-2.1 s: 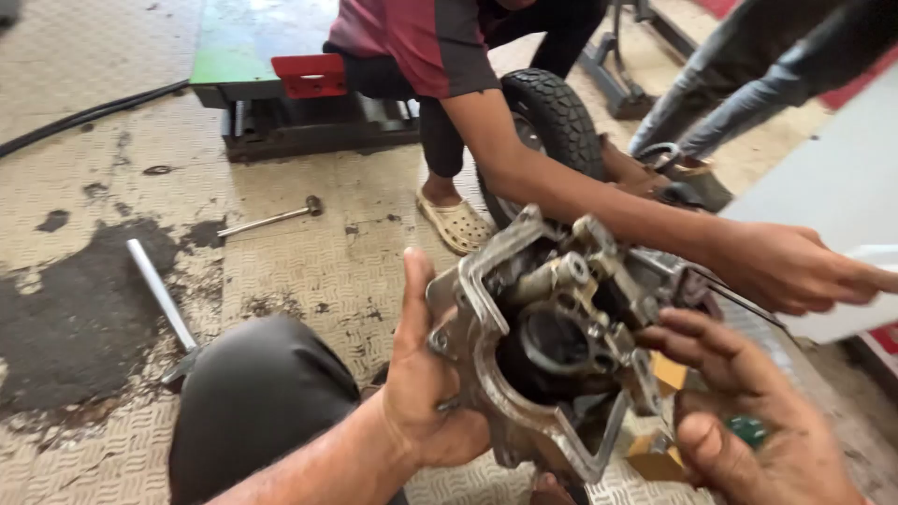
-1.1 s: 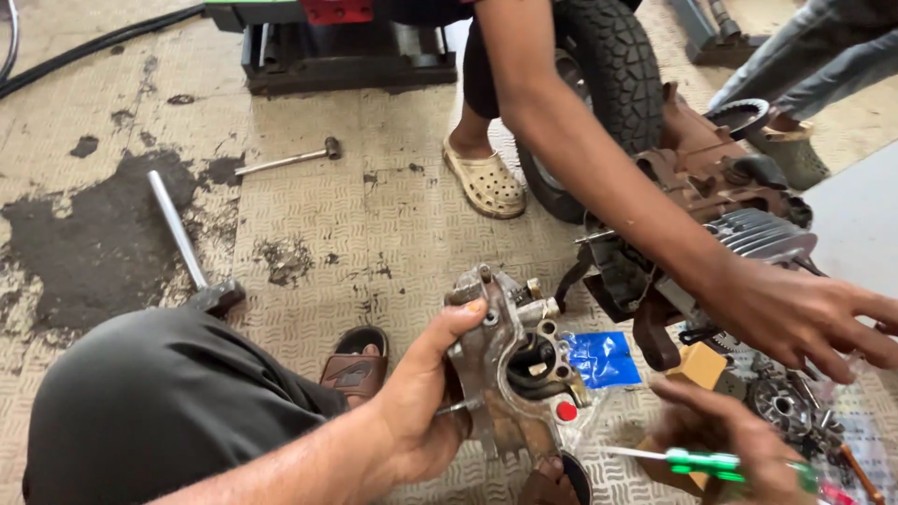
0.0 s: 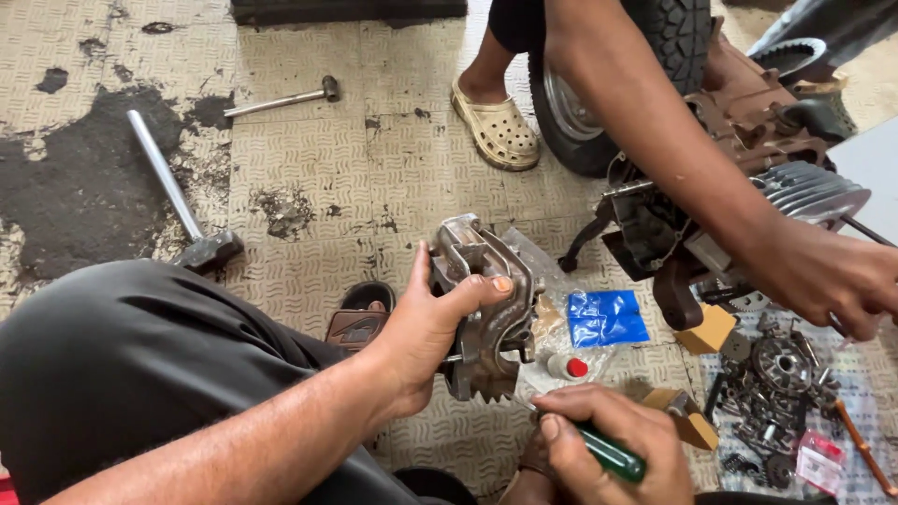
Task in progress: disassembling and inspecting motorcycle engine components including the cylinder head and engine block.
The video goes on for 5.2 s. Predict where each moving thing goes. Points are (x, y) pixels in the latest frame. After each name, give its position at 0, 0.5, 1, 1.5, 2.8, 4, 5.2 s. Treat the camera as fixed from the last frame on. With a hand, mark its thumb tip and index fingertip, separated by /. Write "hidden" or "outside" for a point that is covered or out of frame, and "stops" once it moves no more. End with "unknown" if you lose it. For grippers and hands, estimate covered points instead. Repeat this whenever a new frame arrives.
metal cylinder head: (484, 309) (454, 299) (431, 294) (414, 289) (348, 227) (344, 193) (337, 184)
green-handled screwdriver: (589, 442) (550, 407) (509, 374) (505, 365) (472, 350) (482, 330) (500, 350)
left hand: (500, 281)/(472, 244) (469, 287)/(407, 238) (446, 290)/(371, 229) (434, 277)/(358, 224) (298, 168)/(355, 172) (230, 148)/(347, 150) (209, 153)/(332, 129)
right hand: (560, 429)/(546, 410) (517, 390)/(507, 374) (470, 366)/(471, 365) (451, 360)/(455, 364) (452, 340)/(440, 315) (490, 327)/(472, 304) (502, 341)/(483, 323)

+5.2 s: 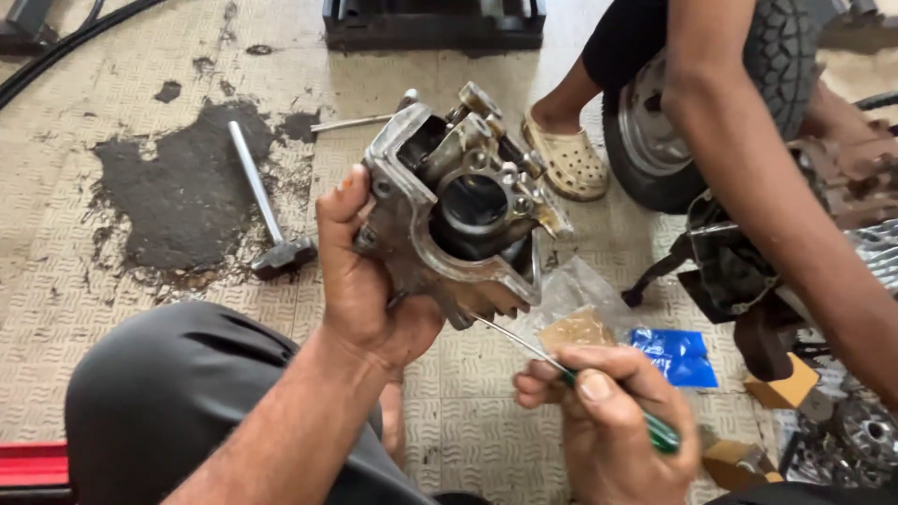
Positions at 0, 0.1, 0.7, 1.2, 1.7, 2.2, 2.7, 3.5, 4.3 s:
metal cylinder head: (456, 210) (459, 216) (473, 223) (500, 247) (499, 255) (499, 263) (499, 266) (497, 272) (479, 267)
green-handled screwdriver: (589, 389) (589, 393) (579, 423) (603, 412) (610, 407) (584, 415) (589, 410) (568, 422) (560, 439)
left hand: (355, 174)/(454, 159) (350, 182)/(447, 160) (378, 182)/(477, 186) (400, 195)/(499, 198) (402, 201)/(499, 196) (409, 200)/(521, 215) (446, 216)/(512, 231) (443, 212)/(502, 226) (429, 205)/(481, 210)
right hand: (593, 379)/(570, 358) (597, 384)/(568, 359) (559, 421)/(556, 396) (594, 421)/(576, 394) (628, 401)/(598, 387) (580, 402)/(555, 377) (570, 407)/(549, 382) (552, 411)/(540, 385) (535, 427)/(530, 398)

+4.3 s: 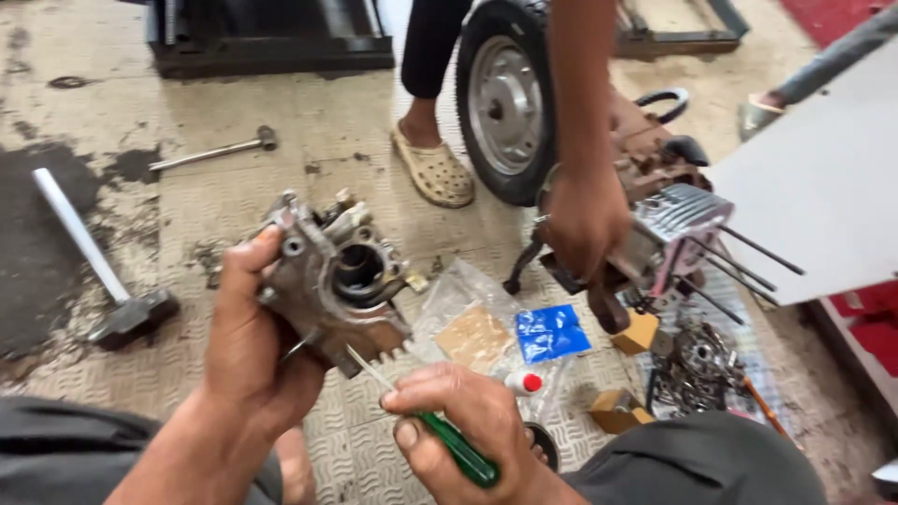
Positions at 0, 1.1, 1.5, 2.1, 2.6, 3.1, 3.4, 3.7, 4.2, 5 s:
metal cylinder head: (334, 283) (326, 297) (361, 298) (352, 304) (357, 307) (357, 308) (353, 306) (358, 310) (358, 312) (361, 318)
green-handled screwdriver: (432, 424) (665, 356) (707, 295) (678, 275) (675, 272) (711, 263) (734, 265) (734, 278) (698, 312) (686, 321)
left hand: (268, 231)/(327, 228) (267, 233)/(315, 237) (299, 233)/(315, 236) (300, 242)/(346, 251) (305, 244)/(352, 250) (307, 244)/(351, 253) (303, 243)/(344, 252) (307, 247)/(346, 256) (311, 246)/(354, 255) (311, 254)/(342, 258)
right hand: (409, 421)/(400, 394) (624, 335)/(615, 314) (692, 285)/(694, 279) (665, 276)/(680, 284) (662, 277)/(681, 271) (695, 256)/(694, 255) (705, 258)/(716, 248) (706, 283)/(714, 268) (673, 321)/(683, 320) (668, 318)/(691, 323)

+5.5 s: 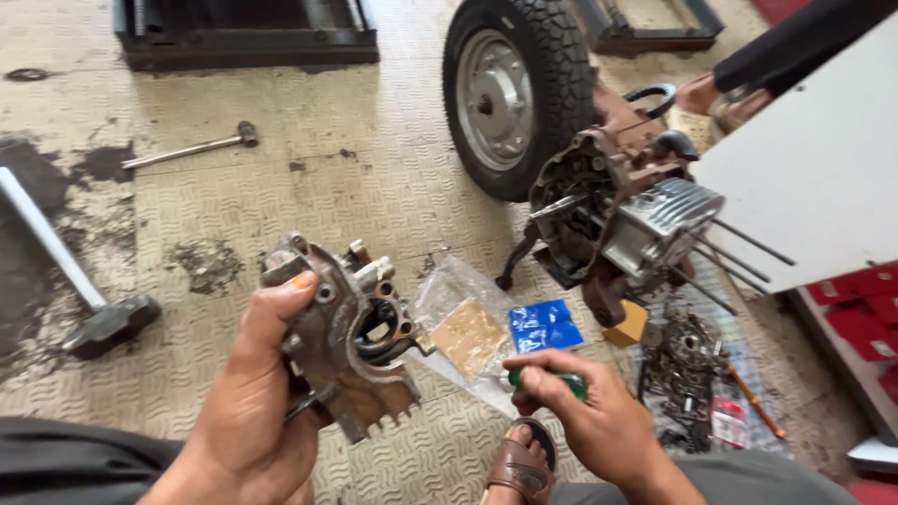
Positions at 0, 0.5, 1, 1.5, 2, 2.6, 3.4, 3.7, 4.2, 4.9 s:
metal cylinder head: (348, 334) (357, 321) (380, 318) (354, 311) (350, 308) (388, 306) (428, 362) (432, 372) (431, 379) (429, 385)
green-handled screwdriver: (540, 379) (547, 394) (498, 441) (467, 442) (471, 442) (520, 414) (534, 358) (565, 352) (591, 319) (551, 380)
left hand: (298, 285)/(338, 286) (294, 273)/(359, 278) (359, 287)/(347, 248) (369, 295)/(288, 249) (377, 305)/(274, 245) (444, 369)/(312, 226) (465, 434)/(387, 271) (461, 446)/(397, 278) (453, 456)/(397, 290) (446, 461)/(393, 293)
right hand: (536, 365)/(512, 372) (536, 397)/(531, 381) (455, 436)/(459, 430) (430, 431)/(431, 425) (442, 435)/(438, 431) (493, 397)/(485, 389) (509, 367)/(505, 362) (527, 353)/(518, 353) (542, 338)/(531, 343) (534, 382)/(525, 389)

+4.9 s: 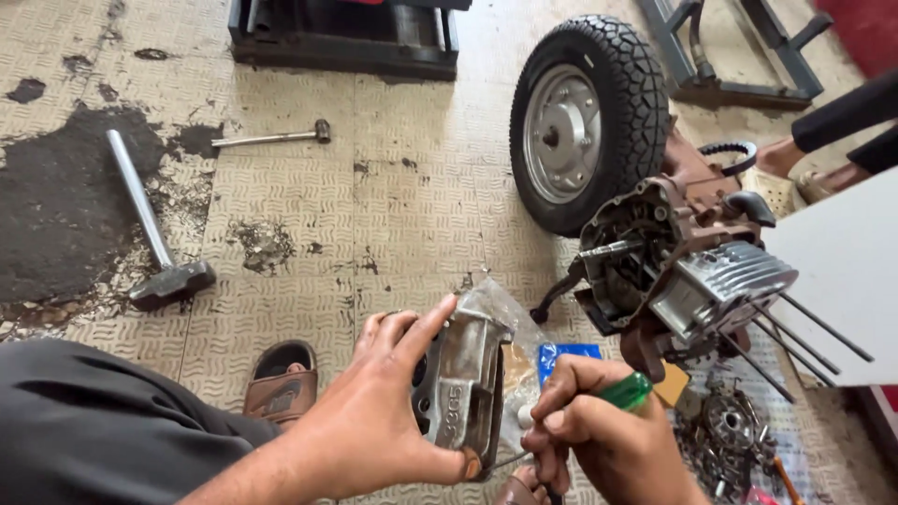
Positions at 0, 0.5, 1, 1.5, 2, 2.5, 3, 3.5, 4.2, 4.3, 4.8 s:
metal cylinder head: (463, 386) (462, 384) (463, 385) (469, 388) (460, 360) (452, 343) (456, 337) (462, 331) (453, 329) stops
green-handled screwdriver: (589, 410) (589, 408) (660, 377) (632, 403) (609, 381) (555, 369) (531, 422) (559, 420) (601, 416) (603, 417) (525, 454)
left hand: (467, 465)/(445, 290) (456, 459)/(444, 285) (469, 461)/(449, 289) (466, 464)/(455, 293) (454, 378)/(431, 281) (412, 324)/(438, 268) (348, 266)/(445, 274) (420, 274)/(442, 291) (393, 302)/(440, 319) stops
right hand: (570, 407)/(560, 412) (568, 388)/(561, 390) (608, 364)/(595, 363) (595, 385)/(581, 375) (580, 350)/(549, 355) (526, 361)/(515, 352) (539, 359)/(474, 368) (509, 345)/(496, 357) (611, 375)/(558, 375) (645, 372)/(579, 382) (488, 434)/(488, 421)

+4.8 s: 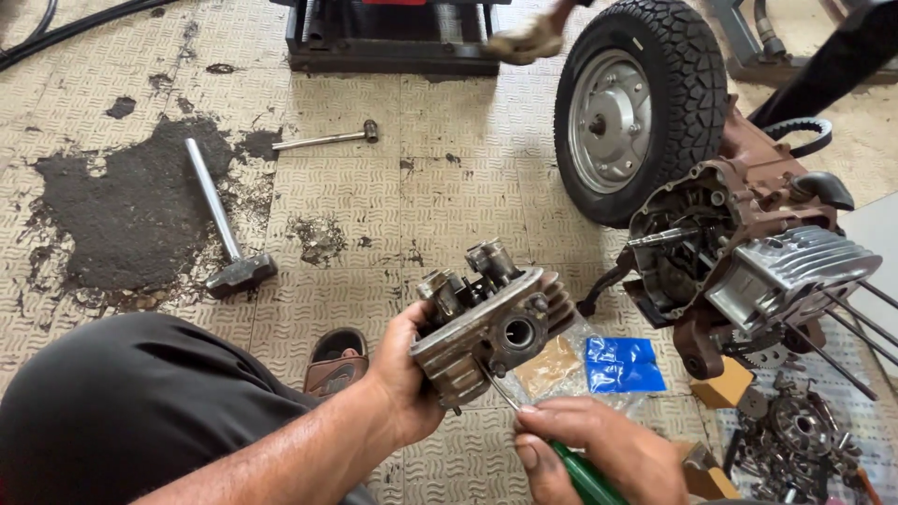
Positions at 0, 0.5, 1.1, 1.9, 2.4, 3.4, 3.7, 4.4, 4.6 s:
green-handled screwdriver: (564, 452) (559, 436) (628, 397) (622, 383) (615, 377) (598, 383) (600, 379) (607, 383) (596, 386)
left hand: (433, 302)/(476, 314) (432, 293)/(470, 300) (436, 295)/(484, 312) (441, 291)/(478, 312) (440, 286)/(472, 302) (429, 278)/(448, 283) (431, 270)/(447, 269) stops
right hand: (526, 430)/(527, 417) (516, 421)/(511, 400) (615, 376)/(592, 368) (573, 376)/(556, 382) (594, 361)/(576, 372) (605, 343)/(585, 359) (609, 339)/(582, 361) (621, 342)/(604, 364) (594, 342)/(575, 362)

